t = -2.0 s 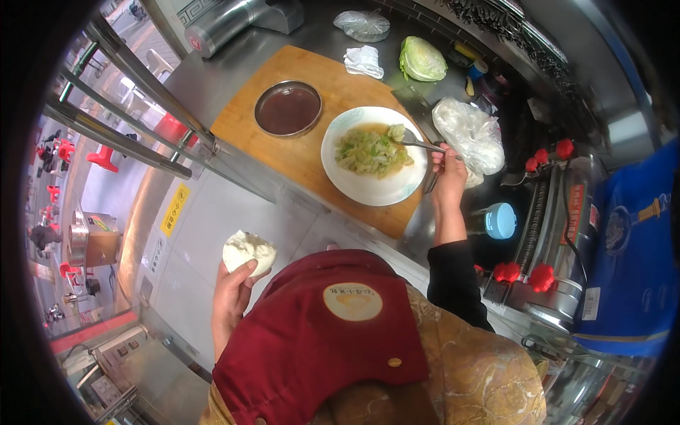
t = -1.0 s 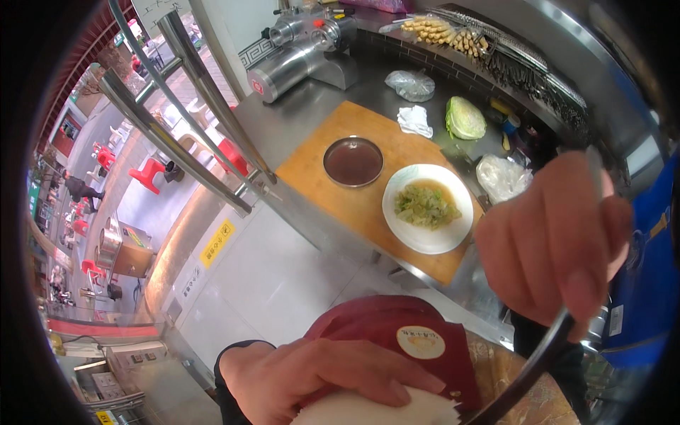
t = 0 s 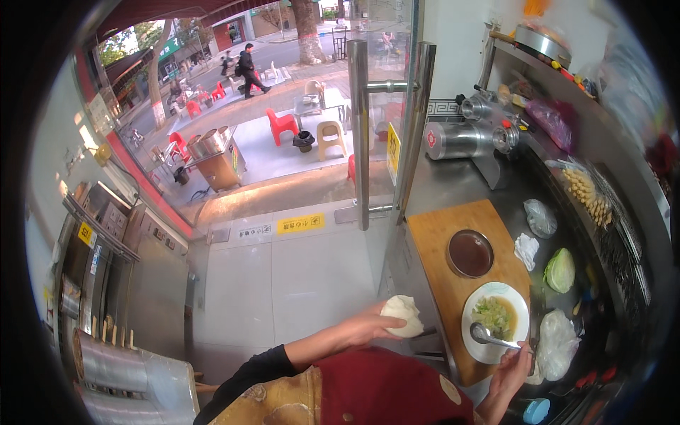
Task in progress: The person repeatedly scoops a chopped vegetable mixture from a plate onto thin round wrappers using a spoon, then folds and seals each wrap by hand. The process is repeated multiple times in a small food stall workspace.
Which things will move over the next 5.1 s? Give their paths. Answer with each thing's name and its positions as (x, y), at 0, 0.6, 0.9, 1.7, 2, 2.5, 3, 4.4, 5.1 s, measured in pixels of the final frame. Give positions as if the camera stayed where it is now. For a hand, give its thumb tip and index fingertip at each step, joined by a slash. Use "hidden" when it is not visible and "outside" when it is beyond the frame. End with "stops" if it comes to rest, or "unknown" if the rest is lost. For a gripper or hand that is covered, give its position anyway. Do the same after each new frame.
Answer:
white steamed bun: (402, 316) (403, 319) (407, 316) (413, 308) (408, 310) (405, 315) (413, 327) (413, 330) (469, 323)
metal spoon: (495, 340) (492, 338) (494, 338) (505, 334) (503, 333) (510, 336) (528, 351) (516, 342) (519, 328)
left hand: (404, 322)/(412, 304) (406, 326)/(413, 307) (408, 323)/(416, 304) (413, 313)/(421, 297) (409, 315)/(418, 298) (401, 322)/(410, 306) (413, 332)/(417, 318) (414, 336)/(415, 321) (462, 342)/(483, 309)
right hand: (525, 348)/(521, 347) (524, 345)/(518, 343) (526, 347)/(520, 345) (534, 346)/(528, 342) (533, 343)/(527, 339) (538, 353)/(532, 349) (533, 360)/(532, 356) (530, 357)/(527, 352) (576, 325)/(560, 322)

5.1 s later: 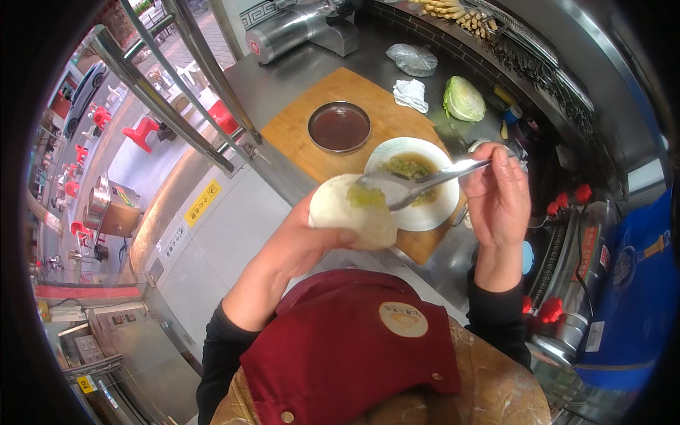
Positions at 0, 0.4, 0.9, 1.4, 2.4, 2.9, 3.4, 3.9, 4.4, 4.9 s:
white steamed bun: (348, 210) (305, 306) (289, 373) (282, 296) (276, 223) (236, 217) (239, 228) (204, 283) (150, 280) (123, 238)
metal spoon: (421, 185) (436, 269) (457, 417) (460, 151) (436, 202) (425, 202) (425, 202) (425, 202) hidden hidden
left hand: (352, 239)/(360, 184) (322, 366)/(343, 261) (309, 398)/(335, 320) (282, 343)/(287, 249) (272, 248)/(279, 194) (241, 237)/(234, 196) (251, 243)/(232, 219) (207, 286)/(201, 271) (149, 283)/(153, 278) (120, 237)/(125, 237)
right hand: (505, 151)/(477, 153) (590, 104)/(541, 157) unknown

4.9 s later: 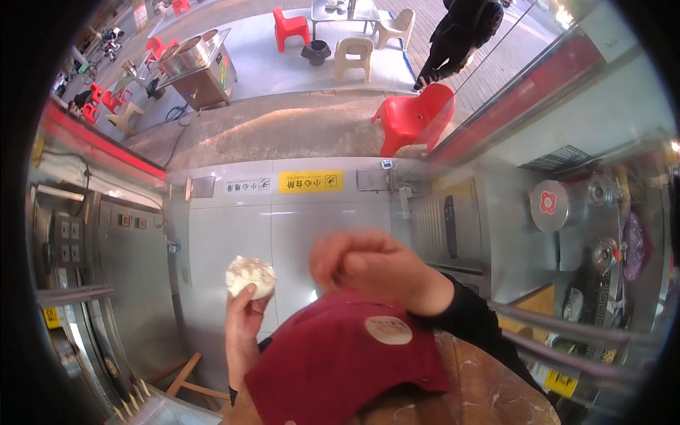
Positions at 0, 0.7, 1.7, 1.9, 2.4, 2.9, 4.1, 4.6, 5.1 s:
white steamed bun: (250, 276) (325, 117) (341, 66) (336, 78) (330, 115) (328, 115) (314, 71) stops
left hand: (252, 284)/(247, 264) (326, 118)/(328, 118) (342, 67)/(352, 67) (336, 80)/(346, 79) (327, 117)/(346, 110) (322, 113)/(340, 112) (309, 72)/(316, 75) stops
right hand: (352, 261)/(324, 273) (389, 176)/(384, 179) (362, 92)/(361, 91) (348, 101)/(349, 103) (341, 129)/(344, 126) (338, 128)/(341, 129) (411, 7)/(412, 6) unknown

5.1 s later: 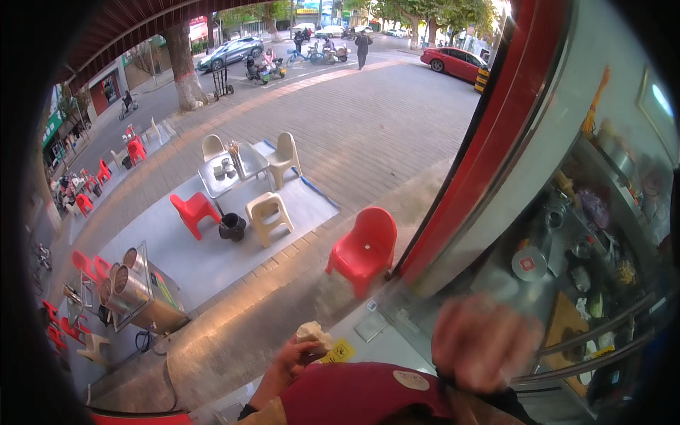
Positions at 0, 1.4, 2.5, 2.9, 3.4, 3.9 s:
white steamed bun: (312, 336) outside outside (556, 404) (560, 389) (580, 386)
left hand: (316, 344)/(315, 329) outside outside (558, 410)/(555, 400) (562, 395)/(558, 385) (582, 392)/(578, 381)
right hand: (464, 364)/(460, 351) outside unknown

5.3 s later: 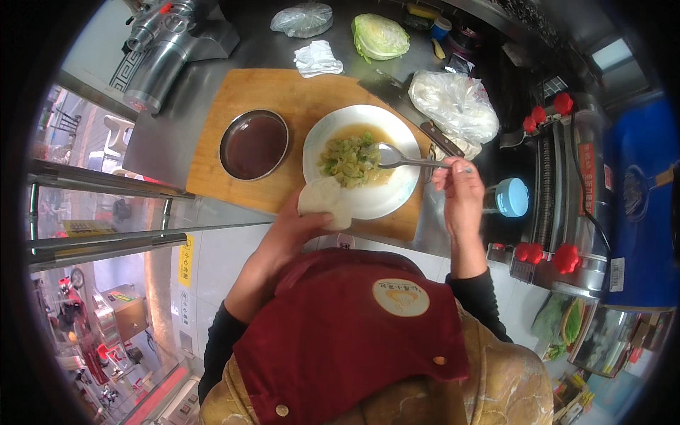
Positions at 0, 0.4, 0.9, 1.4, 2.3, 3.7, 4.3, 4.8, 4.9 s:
white steamed bun: (324, 203) (347, 287) (290, 256) (287, 239) (304, 215) (294, 200) (295, 204) (299, 208) (299, 210)
metal spoon: (409, 161) (476, 305) (427, 169) (390, 183) (397, 165) (350, 183) (370, 189) (395, 177) (400, 175)
left hand: (328, 215)/(331, 186) (332, 328)/(372, 245) (292, 298)/(291, 227) (289, 263)/(293, 224) (306, 231)/(310, 195) (300, 213)/(292, 186) (300, 215)/(295, 187) (301, 219)/(299, 190) (301, 221)/(299, 192)
right hand: (458, 163)/(445, 159) (613, 188)/(581, 213) (503, 145)/(483, 151) (417, 185)/(411, 181) (441, 173)/(430, 169) (377, 191)/(370, 188) (410, 187)/(399, 185) (428, 181)/(419, 178) (426, 182)/(418, 179)

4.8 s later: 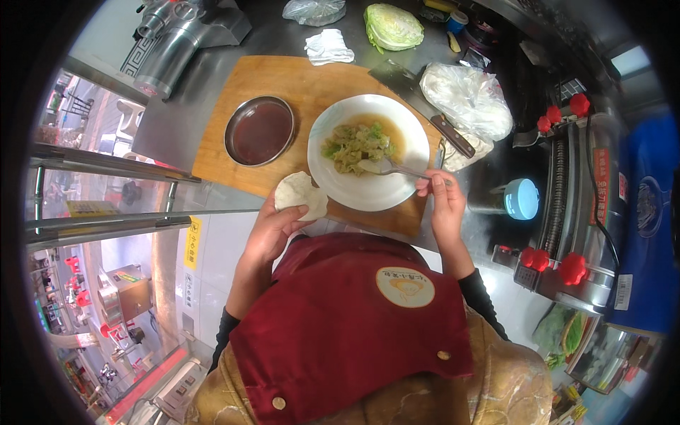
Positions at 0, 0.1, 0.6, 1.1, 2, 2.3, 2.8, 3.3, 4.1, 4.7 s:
metal spoon: (399, 170) (405, 168) (408, 161) (383, 165) (396, 177) (395, 180) (392, 183) (496, 282) (427, 141) (404, 147)
left hand: (301, 208)/(302, 178) (301, 210)/(302, 180) (303, 214)/(304, 184) (300, 210)/(301, 182) (297, 211)/(298, 183) (299, 212)/(301, 185) (315, 211)/(315, 184) (315, 211)/(317, 183) (302, 213)/(304, 184) (298, 215)/(299, 187)
right hand: (435, 176)/(426, 173) (433, 177)/(425, 173) (439, 172)/(431, 168) (410, 178)/(406, 174) (435, 181)/(424, 178) (433, 181)/(423, 180) (437, 179)/(424, 179) (626, 150)/(600, 177) (451, 157)/(445, 152) (433, 151)/(426, 148)

